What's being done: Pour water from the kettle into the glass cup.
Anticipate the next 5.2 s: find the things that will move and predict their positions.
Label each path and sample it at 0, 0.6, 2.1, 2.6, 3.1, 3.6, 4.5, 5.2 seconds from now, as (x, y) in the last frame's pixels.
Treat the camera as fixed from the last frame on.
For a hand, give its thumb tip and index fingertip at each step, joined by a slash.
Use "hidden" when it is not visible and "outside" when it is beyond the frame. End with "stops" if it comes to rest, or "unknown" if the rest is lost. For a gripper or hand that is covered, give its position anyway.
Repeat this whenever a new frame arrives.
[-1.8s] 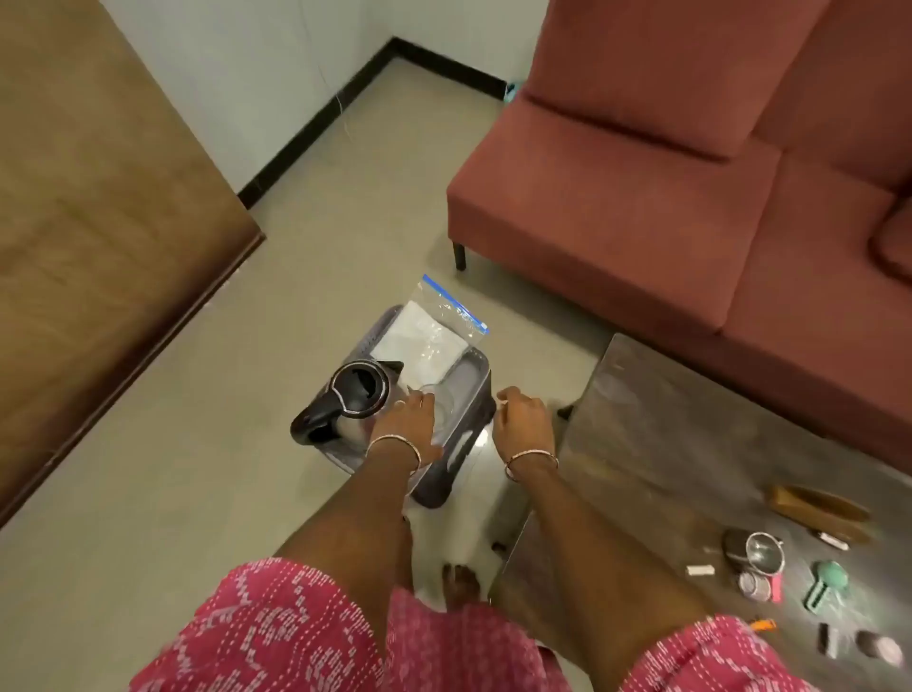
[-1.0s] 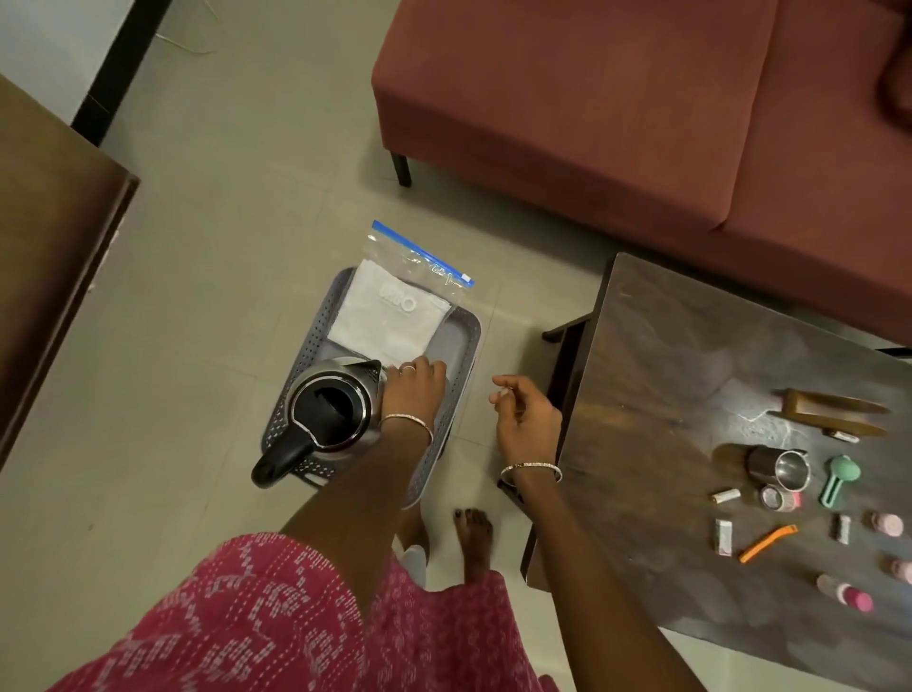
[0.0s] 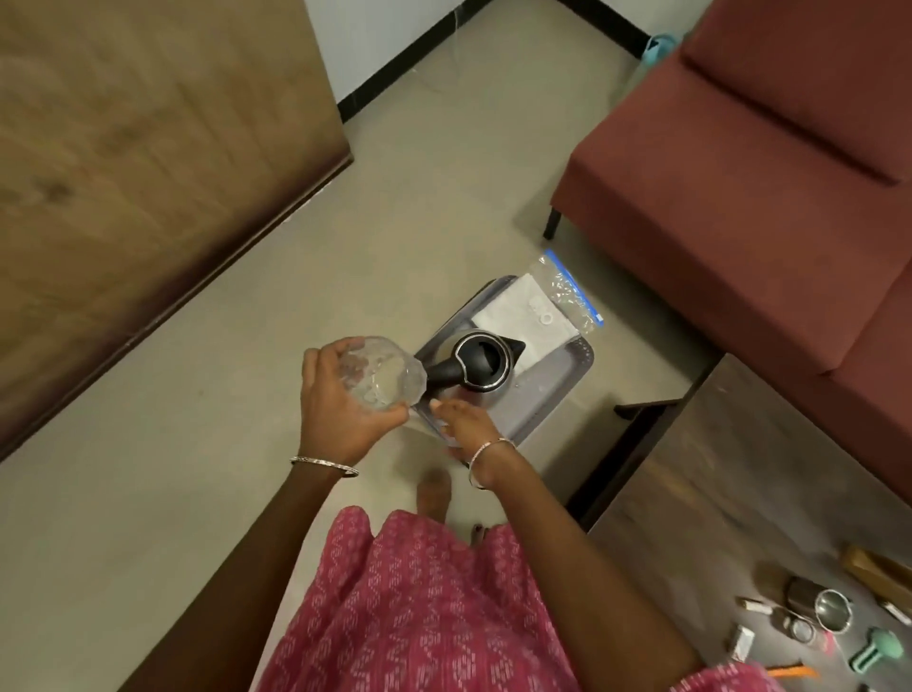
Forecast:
steel electric kettle with black handle: (479, 368) (481, 369) (777, 390) outside outside outside outside outside
clear glass cup: (379, 375) (357, 376) (595, 285) (880, 373) outside outside outside (911, 453)
left hand: (404, 409)/(362, 345) (389, 404)/(347, 349) (621, 359)/(609, 219) outside/(905, 231) outside outside outside outside
right hand: (429, 403)/(426, 405) (421, 374)/(421, 381) outside unknown

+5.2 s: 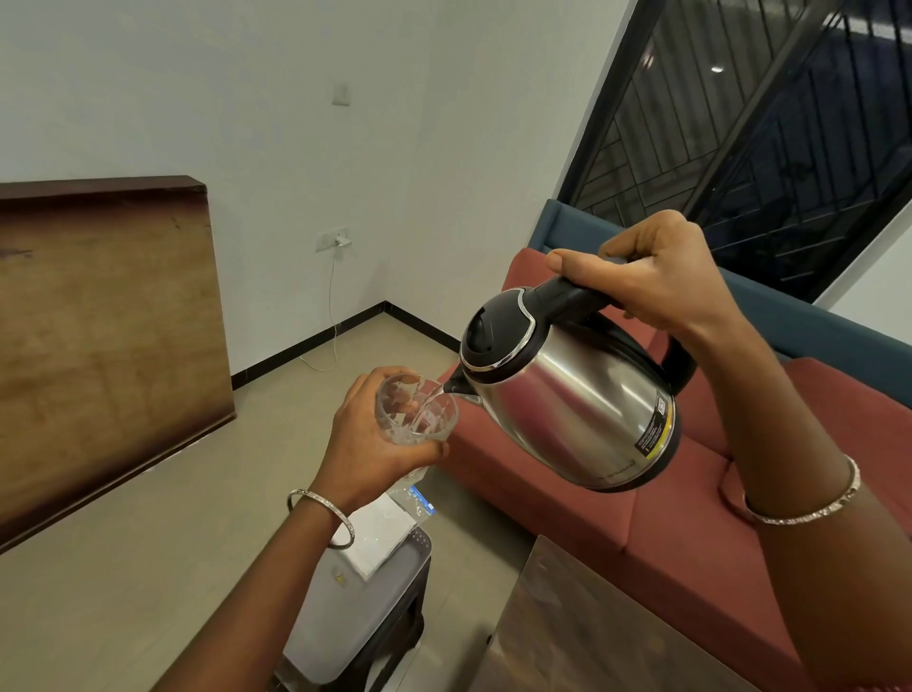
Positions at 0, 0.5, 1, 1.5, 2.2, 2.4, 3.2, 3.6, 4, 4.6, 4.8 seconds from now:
right hand: (550, 247)/(589, 294) (553, 247)/(590, 293) (547, 255)/(581, 298) (545, 249)/(580, 294) (545, 260)/(585, 305) (548, 262)/(588, 305) (547, 264)/(604, 312) (547, 259)/(597, 307) (546, 261)/(580, 304) stops

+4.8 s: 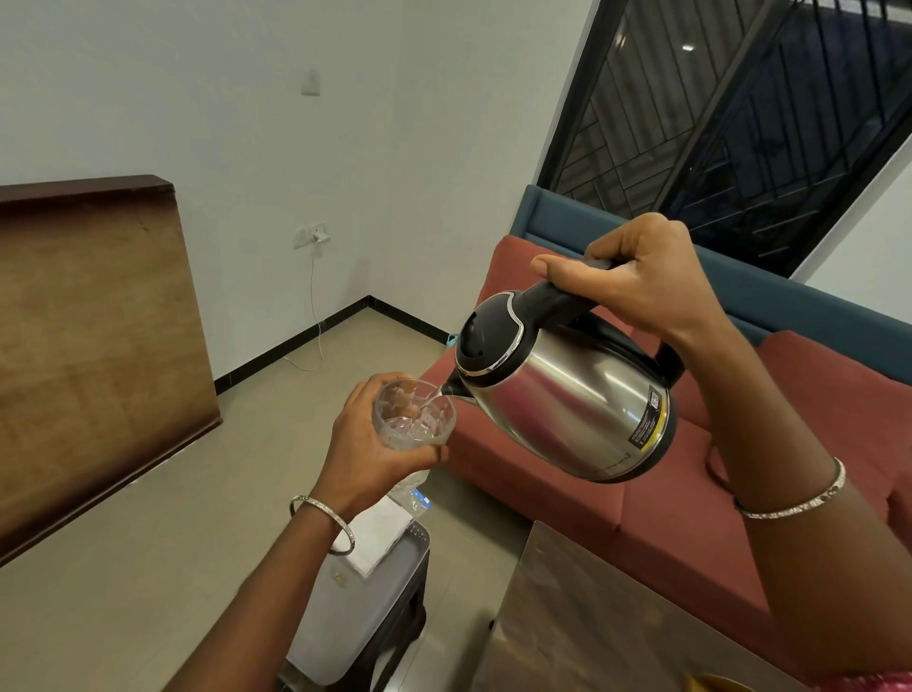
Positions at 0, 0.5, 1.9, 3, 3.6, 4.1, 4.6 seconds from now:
clear glass cup: (413, 415) (417, 421) (419, 427) (422, 421) (426, 421) (431, 422) (433, 423)
left hand: (446, 452)/(415, 381) (450, 458)/(419, 387) (451, 463)/(422, 393) (454, 458)/(425, 387) (459, 459)/(430, 388) stops
right hand: (536, 251)/(570, 291) (545, 255)/(587, 298) (543, 260)/(603, 303) (541, 269)/(588, 305) (550, 269)/(598, 309) stops

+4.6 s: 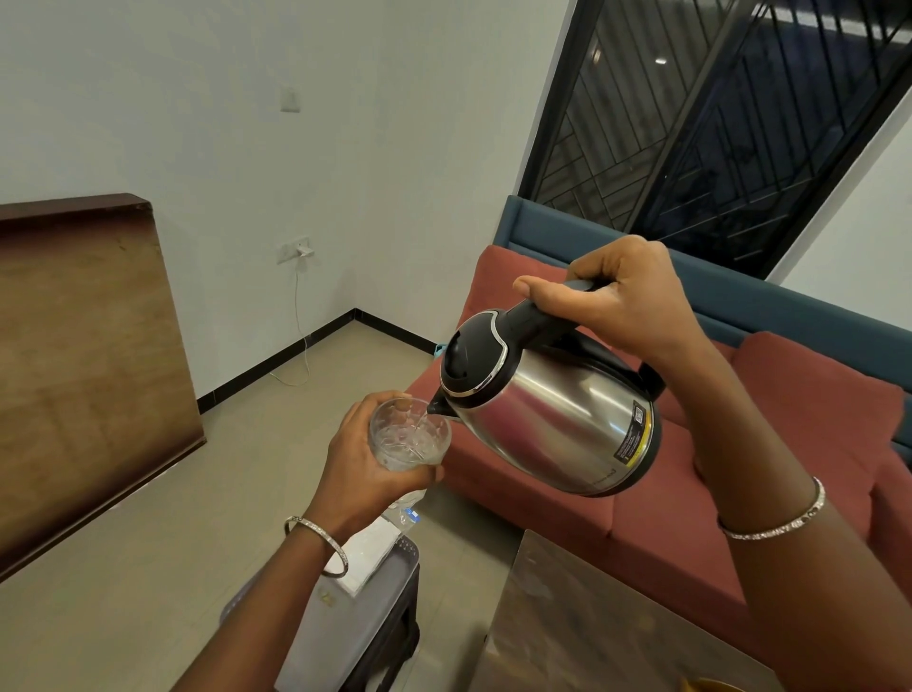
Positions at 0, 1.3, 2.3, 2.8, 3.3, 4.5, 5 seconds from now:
steel electric kettle with black handle: (551, 404) (529, 393) stops
clear glass cup: (409, 435) (393, 432) (388, 432) (387, 434) (383, 435) (392, 434) (395, 436)
left hand: (442, 473)/(412, 400) (424, 467)/(395, 398) (421, 466)/(391, 398) (420, 467)/(390, 399) (415, 468)/(384, 402) (426, 465)/(391, 401) (429, 466)/(394, 401)
right hand: (521, 278)/(570, 317) (496, 271)/(545, 307) (487, 281)/(537, 310) (487, 283)/(533, 312) (486, 282)/(530, 309) (486, 289)/(537, 314) (489, 294)/(537, 314)

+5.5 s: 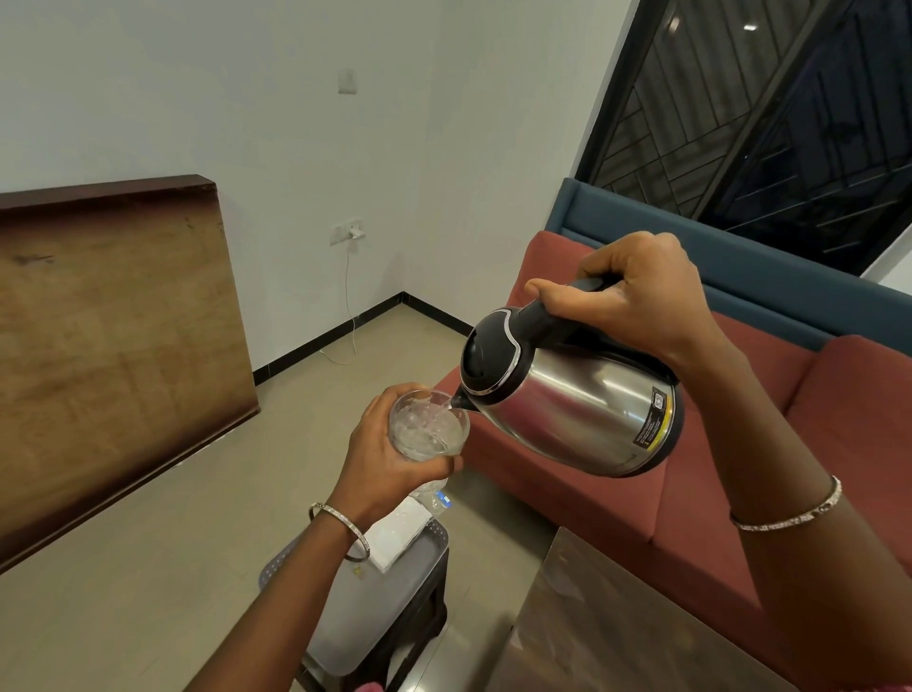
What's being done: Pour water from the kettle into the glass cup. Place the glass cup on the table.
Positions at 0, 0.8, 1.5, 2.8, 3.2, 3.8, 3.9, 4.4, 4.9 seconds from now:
steel electric kettle with black handle: (571, 392) (528, 432) (386, 527) (334, 581) (323, 570) stops
clear glass cup: (429, 427) (406, 447) (264, 484) (255, 523) (307, 583) outside outside outside outside
left hand: (462, 462)/(430, 393) (439, 481)/(408, 414) (295, 507)/(268, 458) (281, 550)/(263, 496) (337, 626)/(315, 547) outside outside outside outside
right hand: (534, 281)/(594, 310) (552, 316)/(584, 367) (429, 485)/(427, 507) (372, 571)/(362, 583) (411, 620)/(401, 624) outside outside outside outside

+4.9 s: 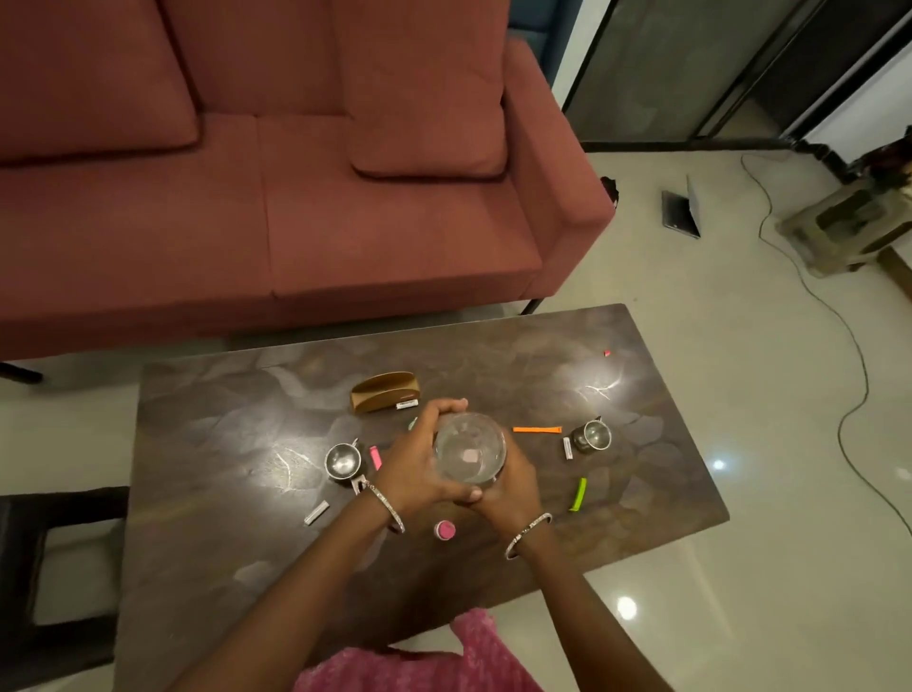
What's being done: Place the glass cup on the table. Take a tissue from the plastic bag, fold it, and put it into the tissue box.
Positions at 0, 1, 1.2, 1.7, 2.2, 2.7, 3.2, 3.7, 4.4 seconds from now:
clear glass cup: (469, 448) (493, 378) (490, 377) (483, 377) (476, 378) stops
left hand: (484, 500)/(461, 407) (504, 396)/(488, 354) (502, 391)/(487, 354) (495, 390)/(477, 358) (484, 390)/(469, 358) (464, 410)/(450, 379) (402, 478)/(407, 464) (169, 685)/(176, 655) outside
right hand: (448, 482)/(470, 427) (484, 380)/(484, 370) (482, 378)/(483, 370) (477, 381)/(478, 367) (471, 382)/(473, 365) (481, 399)/(484, 377) (490, 438)/(490, 445) (292, 576)/(293, 573) outside

